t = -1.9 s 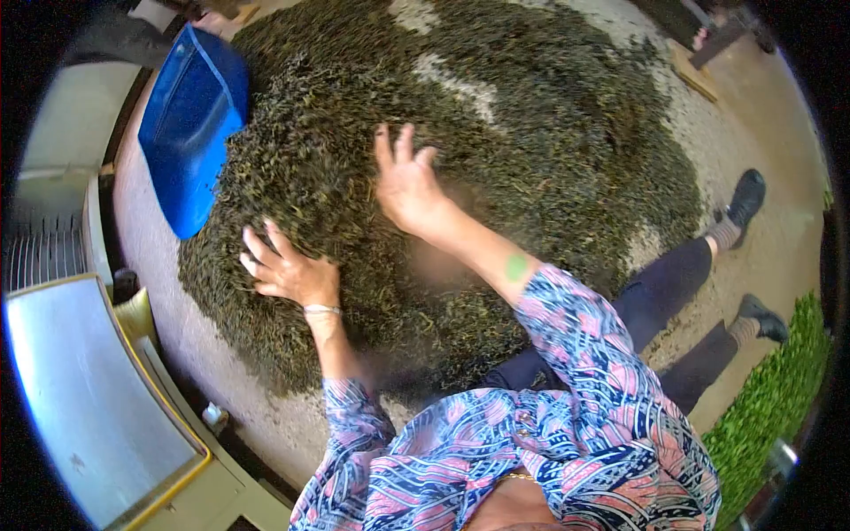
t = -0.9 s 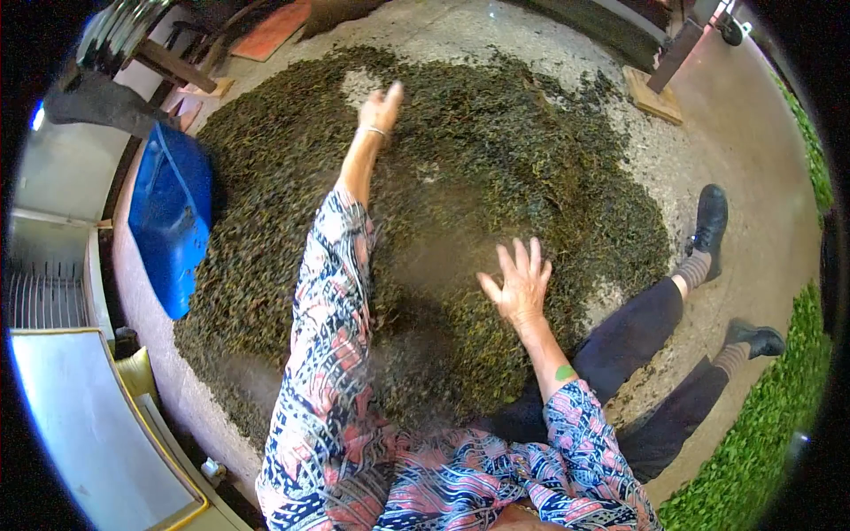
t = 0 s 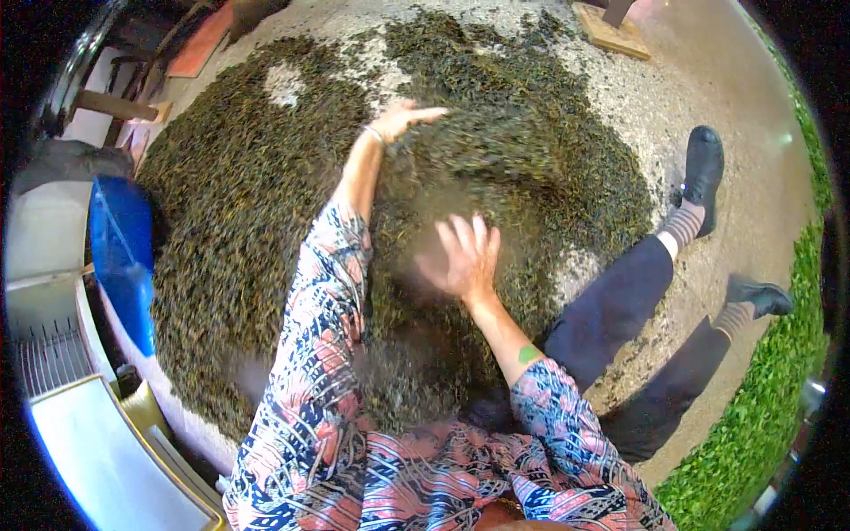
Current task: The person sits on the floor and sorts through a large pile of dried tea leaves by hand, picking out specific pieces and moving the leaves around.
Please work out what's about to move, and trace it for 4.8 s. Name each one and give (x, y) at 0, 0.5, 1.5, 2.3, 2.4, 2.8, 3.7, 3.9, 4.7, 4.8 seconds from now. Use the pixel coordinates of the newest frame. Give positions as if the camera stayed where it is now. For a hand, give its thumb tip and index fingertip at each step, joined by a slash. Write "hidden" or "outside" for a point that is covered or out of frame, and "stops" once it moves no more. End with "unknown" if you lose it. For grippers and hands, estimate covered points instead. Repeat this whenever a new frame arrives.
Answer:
pile of dark dried tea leaves: (385, 232) (375, 227) (363, 215) (318, 229) (327, 221) (369, 201) (387, 213) (388, 230) (415, 244) (380, 260)
left hand: (429, 111)/(429, 104) (424, 182)/(402, 160) (423, 187)/(366, 147) (433, 193)/(372, 156) (432, 190)/(356, 156) (416, 190)/(365, 149) (404, 186)/(374, 144) (413, 178)/(383, 136) (411, 187)/(369, 174) (400, 213)/(357, 193)
right hand: (418, 258)/(439, 224) (482, 298)/(487, 279) (426, 127)/(398, 122) (321, 114)/(333, 83) (334, 143)/(328, 118) (449, 151)/(426, 128) (473, 67)/(471, 57) (565, 97)/(569, 77) (498, 242)/(519, 204) (468, 265)/(487, 212)

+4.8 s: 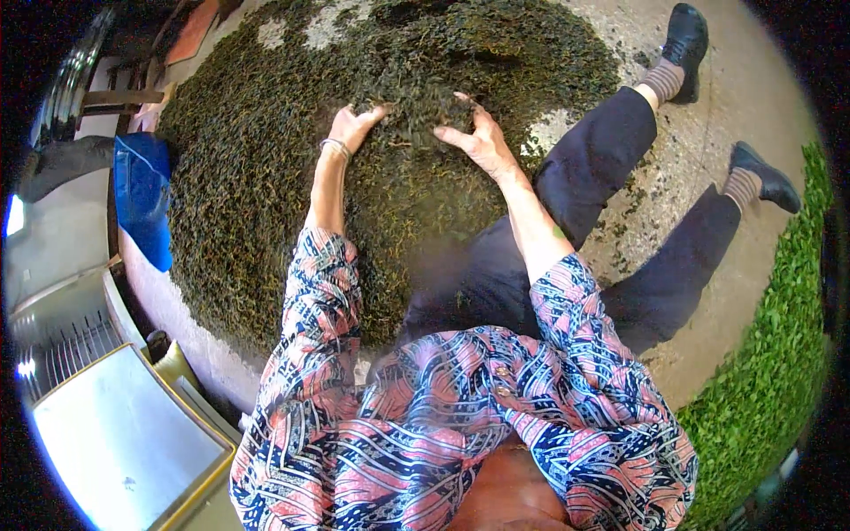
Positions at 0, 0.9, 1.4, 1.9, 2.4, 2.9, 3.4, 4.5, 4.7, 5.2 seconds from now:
pile of dark dried tea leaves: (372, 146) (359, 155) (343, 164) (354, 166) (350, 175) (333, 165) (361, 161) (411, 143) (409, 144) (378, 162)
left hand: (387, 105)/(353, 103) (432, 147)/(414, 118) (327, 184)/(317, 179) (329, 166)/(321, 151) (334, 163)/(328, 149) (395, 197)/(406, 158) (341, 199)/(323, 191) (406, 93)/(407, 85) (381, 123)/(380, 106) (351, 253)/(329, 204)
right hand: (445, 130)/(463, 95) (427, 165)/(432, 139) (449, 157)/(451, 128) (457, 158)/(460, 131) (445, 162)/(446, 130) (473, 155)/(486, 124) (467, 186)/(455, 173) (481, 103)/(494, 105) (448, 131)/(448, 92) (372, 257)/(335, 220)

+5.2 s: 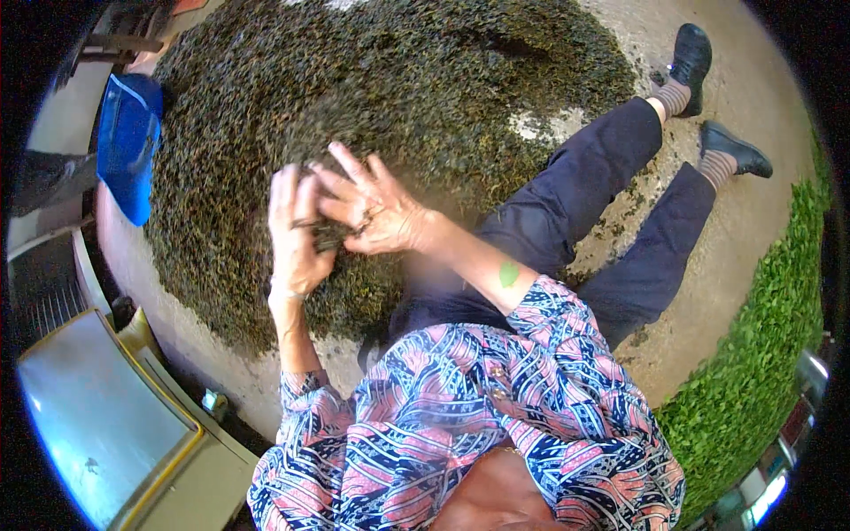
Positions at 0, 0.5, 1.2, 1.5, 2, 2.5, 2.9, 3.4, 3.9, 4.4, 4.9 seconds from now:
pile of dark dried tea leaves: (365, 133) (350, 138) (349, 130) (358, 122) (370, 116) (384, 115) (376, 117) (369, 142) (367, 147) (350, 147) (353, 149)
left hand: (326, 227)/(313, 171) (293, 155)/(262, 128) (299, 99)/(316, 68) (330, 84)/(330, 82) (333, 40)/(338, 11) (449, 74)/(440, 65) (349, 148)/(371, 109) (361, 173)/(360, 128) (374, 193)/(374, 148) (376, 159)/(373, 134) (396, 140)/(387, 118)
right hand: (348, 232)/(314, 190) (409, 199)/(415, 138) (412, 174)/(418, 119) (421, 178)/(430, 124) (459, 151)/(484, 99) (476, 92)/(485, 71) (416, 110)/(418, 89) (429, 187)/(408, 127) (390, 187)/(367, 146) (403, 157)/(404, 138) (461, 148)/(472, 135)

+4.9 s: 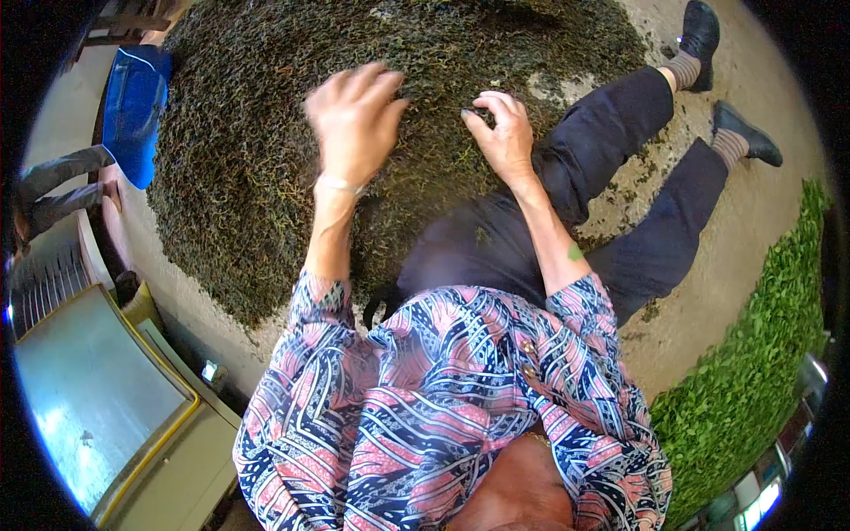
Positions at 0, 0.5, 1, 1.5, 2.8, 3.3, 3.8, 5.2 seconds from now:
pile of dark dried tea leaves: (359, 113) (356, 114) (343, 131) (351, 124) (385, 101) (376, 90) stops
left hand: (403, 102)/(395, 79) (307, 105)/(291, 108) (288, 134)/(289, 116) (381, 135)/(383, 110) outside/(386, 4) (399, 96)/(418, 68) (311, 118)/(291, 73) (456, 19)/outside
right hand: (467, 113)/(479, 101) (473, 108)/(481, 95) (392, 144)/(371, 121) (427, 151)/(419, 112) (499, 38)/(505, 51) (463, 91)/(467, 65) (376, 159)/(363, 100) (494, 84)/(501, 81)

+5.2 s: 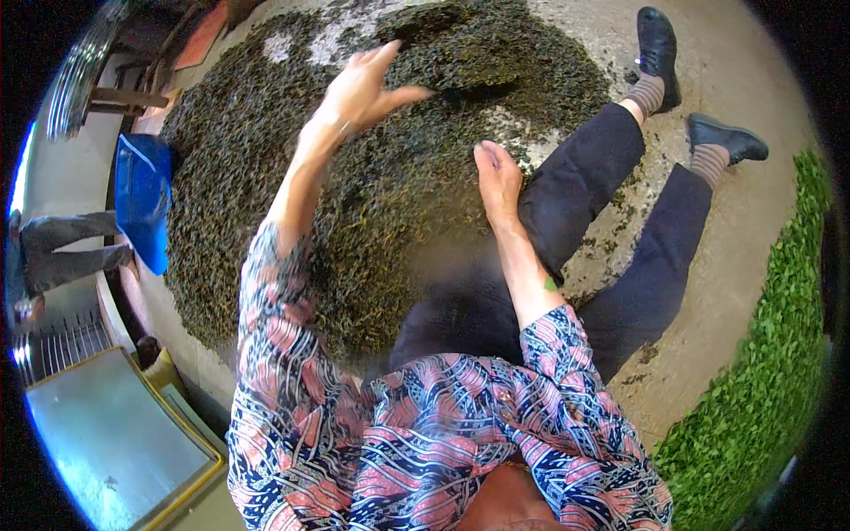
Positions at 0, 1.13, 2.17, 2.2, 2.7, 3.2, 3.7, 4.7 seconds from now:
pile of dark dried tea leaves: (365, 166) (362, 169) (355, 182) (353, 182) (350, 191) (353, 186) (349, 183) (324, 203)
left hand: (425, 95)/(392, 43) (391, 122)/(366, 91) (424, 161)/(415, 123) (424, 155)/(412, 124) (355, 203)/(350, 162) (437, 155)/(435, 114) (331, 159)/(317, 125) (292, 240)/(265, 233)
right hand: (474, 148)/(482, 142) (497, 127)/(510, 126) (441, 162)/(449, 133) (443, 154)/(454, 131) (457, 174)/(450, 135) (442, 152)/(458, 146) (441, 168)/(457, 130) (433, 190)/(442, 153)

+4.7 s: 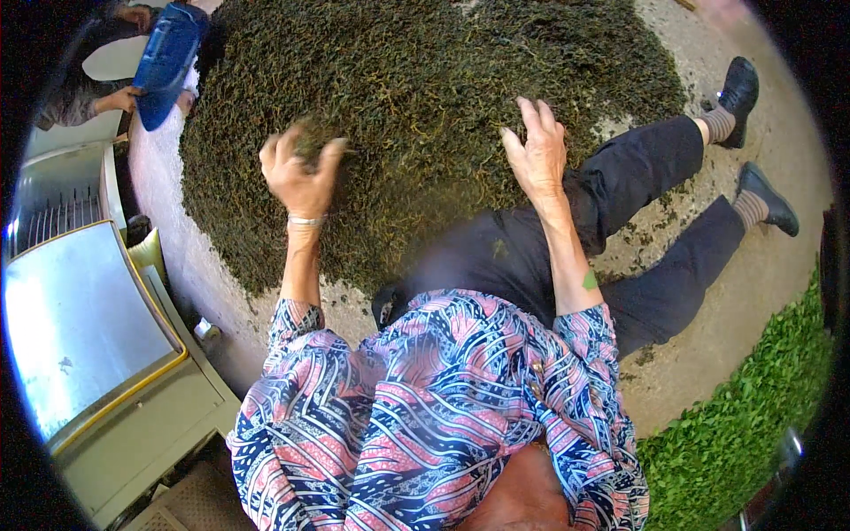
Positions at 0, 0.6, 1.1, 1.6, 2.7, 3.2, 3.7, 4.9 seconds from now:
pile of dark dried tea leaves: (392, 106) (396, 114) (411, 118) (411, 121) (476, 94) (443, 102) (434, 101) (406, 122)
left hand: (342, 136)/(313, 122) (411, 121)/(402, 112) (437, 164)/(429, 179) (414, 134)/(419, 142) (502, 44)/(479, 12) (536, 40)/(512, 28) (475, 100)/(471, 81) (396, 149)/(380, 105)
right hand: (508, 130)/(527, 98) (479, 140)/(487, 114) (450, 176)/(447, 152) (480, 155)/(488, 160) (623, 84)/(624, 87) (595, 74)/(611, 89) (530, 109)/(524, 66) (552, 125)/(552, 106)

